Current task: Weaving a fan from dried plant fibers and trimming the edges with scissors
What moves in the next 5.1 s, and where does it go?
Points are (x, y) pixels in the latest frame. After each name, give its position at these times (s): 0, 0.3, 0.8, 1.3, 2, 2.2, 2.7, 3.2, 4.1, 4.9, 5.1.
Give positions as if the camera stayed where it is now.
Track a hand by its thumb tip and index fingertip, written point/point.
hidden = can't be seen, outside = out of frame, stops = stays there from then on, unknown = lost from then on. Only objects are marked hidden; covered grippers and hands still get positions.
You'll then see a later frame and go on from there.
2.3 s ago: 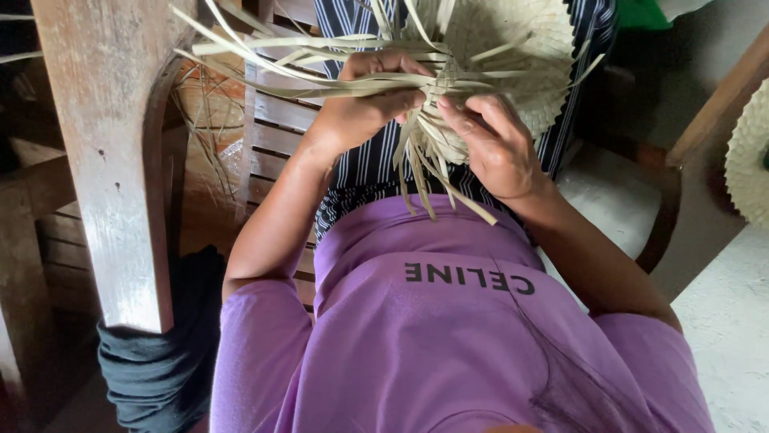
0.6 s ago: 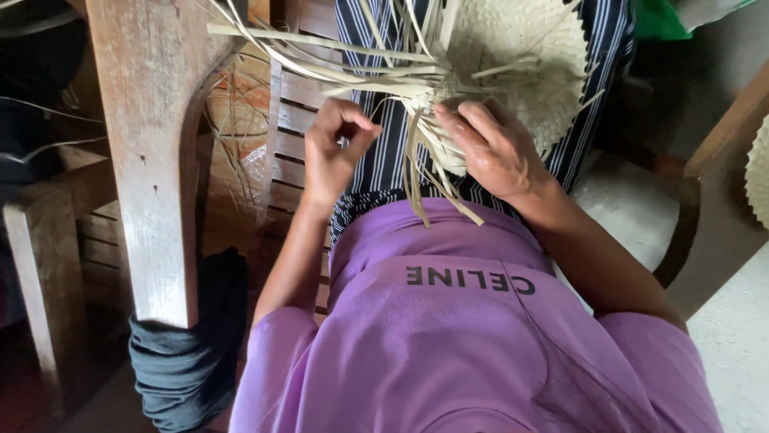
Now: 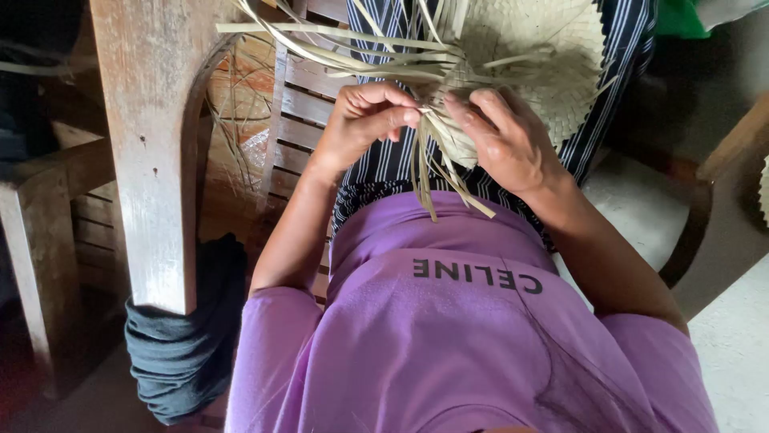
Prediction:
unfinished woven piece with loose fiber strips: (451, 96) (446, 95) (444, 95) (451, 93) (473, 91) (471, 90) (478, 90) (488, 92) (479, 94) (438, 33) (439, 28)
small white-handled metal pick: hidden hidden hidden hidden hidden hidden hidden (512, 132) (512, 140) outside (492, 37)
left hand: (412, 115)/(413, 113) (420, 108)/(415, 106) (413, 98)/(411, 104) (417, 101)/(414, 108) (439, 112)/(438, 100) (440, 109)/(442, 99) (448, 97)/(453, 92) (461, 97)/(461, 89) (437, 103)/(435, 73) (410, 63)/(402, 60) (417, 55)/(406, 52)
right hand: (466, 108)/(448, 100) (461, 109)/(441, 94) (456, 113)/(439, 99) (461, 119)/(443, 100) (492, 128)/(465, 96) (493, 131)/(464, 96) (509, 142)/(480, 99) (493, 137)/(494, 104) (489, 143)/(485, 111) (513, 18)/(517, 19) (454, 49)/(463, 45)

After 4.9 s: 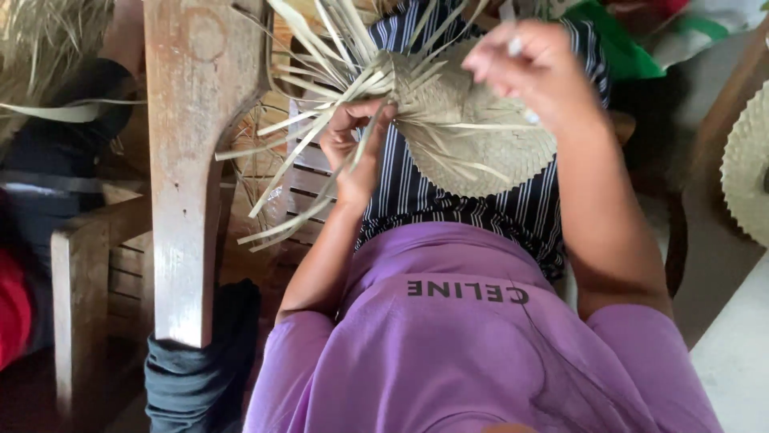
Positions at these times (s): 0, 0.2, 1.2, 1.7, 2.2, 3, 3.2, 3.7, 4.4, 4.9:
unfinished woven piece with loose fiber strips: (411, 87) (413, 83) (428, 95) (428, 97) (384, 94) (430, 91) (399, 48) (393, 86) (364, 117) (356, 125)
round woven fan with serrated edge: (481, 118) (481, 118) (481, 118) (481, 118) (481, 118) (481, 118) (481, 118) (469, 148) (488, 165) (516, 106)
small white-handled metal pick: (515, 48) (455, 87) (472, 100) (463, 105) (563, 67) (549, 64) (546, 64) (539, 62) (551, 64) (606, 16)
left hand: (391, 110)/(384, 108) (398, 105)/(389, 103) (407, 101)/(407, 101) (410, 114)/(403, 109) (364, 97)/(362, 94) (424, 102)/(407, 78) (376, 77)/(365, 52) (337, 75)/(344, 63) (301, 122)/(303, 109) (286, 121)/(289, 109)
right hand: (468, 71)/(472, 72) (427, 98)/(432, 94) (448, 113)/(457, 113) (446, 115)/(453, 114) (540, 79)/(538, 69) (584, 41)/(572, 55) (546, 30)/(562, 20) (515, 77)/(515, 71) (521, 84)/(524, 74) (574, 41)/(567, 30)

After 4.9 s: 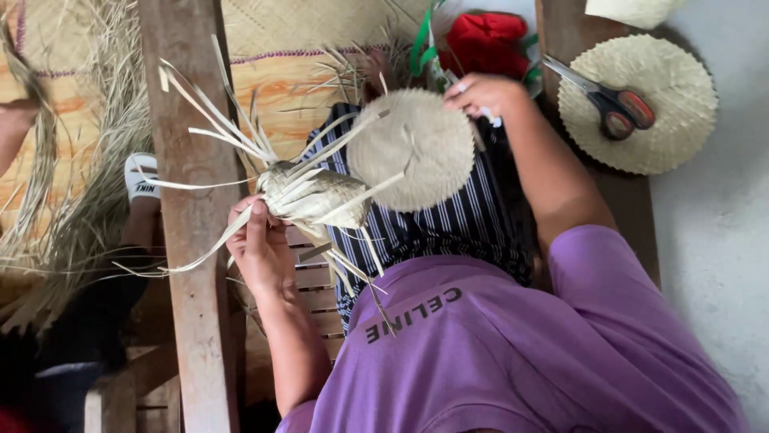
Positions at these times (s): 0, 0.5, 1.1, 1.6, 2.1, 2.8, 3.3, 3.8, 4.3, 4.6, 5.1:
unfinished woven piece with loose fiber strips: (306, 195) (361, 175) (245, 178) (302, 178) (378, 142) (409, 170) (473, 167) (531, 141) (521, 138) (510, 126) (521, 147)
round woven fan with serrated edge: (411, 149) outside outside (250, 57) (330, 65) (458, 79) (540, 96) (610, 113) (604, 116) (614, 115) (614, 115)
black and red handled scissors: (603, 99) (603, 99) (603, 99) (603, 99) (610, 93) (621, 85) (642, 75) (745, 122) (692, 131) (732, 127) (704, 102)
left hand: (258, 206)/(259, 199) (332, 178)/(335, 173) (233, 221)/(227, 224) (275, 202)/(272, 199) (347, 154)/(342, 146) (399, 75)/(381, 93) (481, 62)/(478, 76) (575, 75)/(537, 100) (555, 97)/(540, 95) (548, 83)/(526, 93) (553, 104)/(534, 113)
right hand: (447, 107)/(442, 103) outside outside (309, 31)/(308, 30) unknown

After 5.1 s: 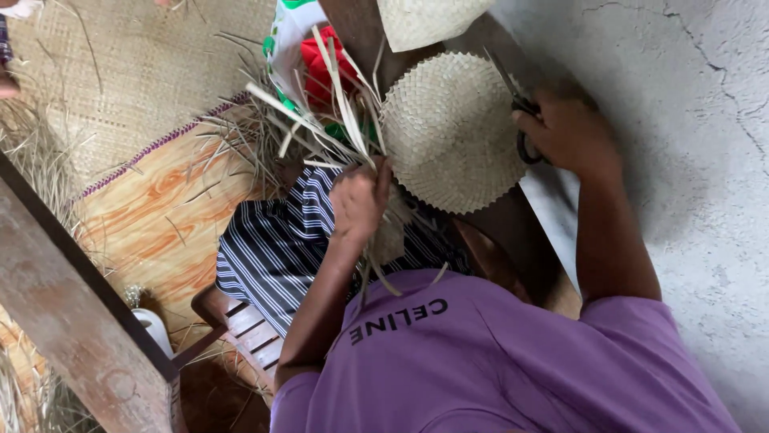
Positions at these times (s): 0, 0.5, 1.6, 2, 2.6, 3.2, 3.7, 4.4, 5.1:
unfinished woven piece with loose fiber strips: (384, 216) (362, 208) (224, 320) (239, 317) (234, 322) stops
black and red handled scissors: (521, 108) (529, 113) (466, 159) stops
small white-handled metal pick: hidden hidden (248, 298) (263, 301) (257, 303) hidden hidden hidden hidden
left hand: (392, 169)/(383, 176) (364, 162)/(354, 178) (212, 338)/(189, 332) (256, 329)/(194, 329) (242, 334)/(205, 331) (235, 336)/(208, 330) (231, 338)/(205, 330) (229, 334)/(207, 324) (240, 336)/(209, 326)
right hand: (518, 110)/(537, 117) (524, 121)/(539, 104) (238, 307)/(237, 304) (261, 309)/(262, 310) (259, 316)/(257, 319) (256, 315)/(239, 323) (250, 316)/(246, 313) (244, 316)/(238, 322) (252, 319)/(246, 320)

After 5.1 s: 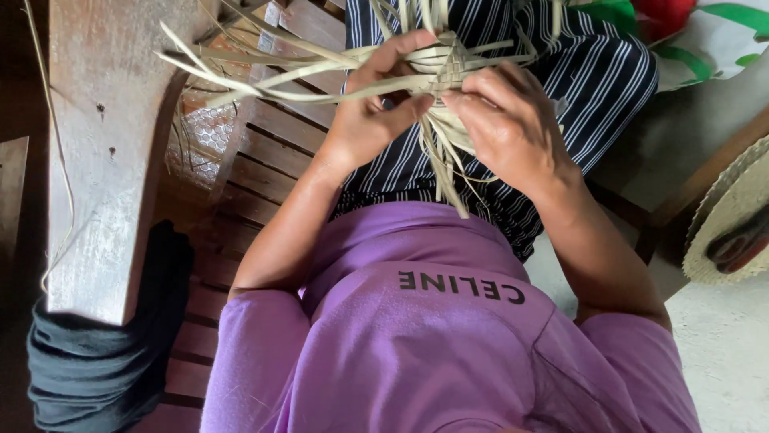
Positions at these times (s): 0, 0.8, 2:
unfinished woven piece with loose fiber strips: (445, 75) (447, 79) (464, 78)
small white-handled metal pick: hidden (472, 98) (515, 85)
right hand: (455, 98)/(452, 93) (458, 113)/(471, 109) (491, 98)/(495, 95)

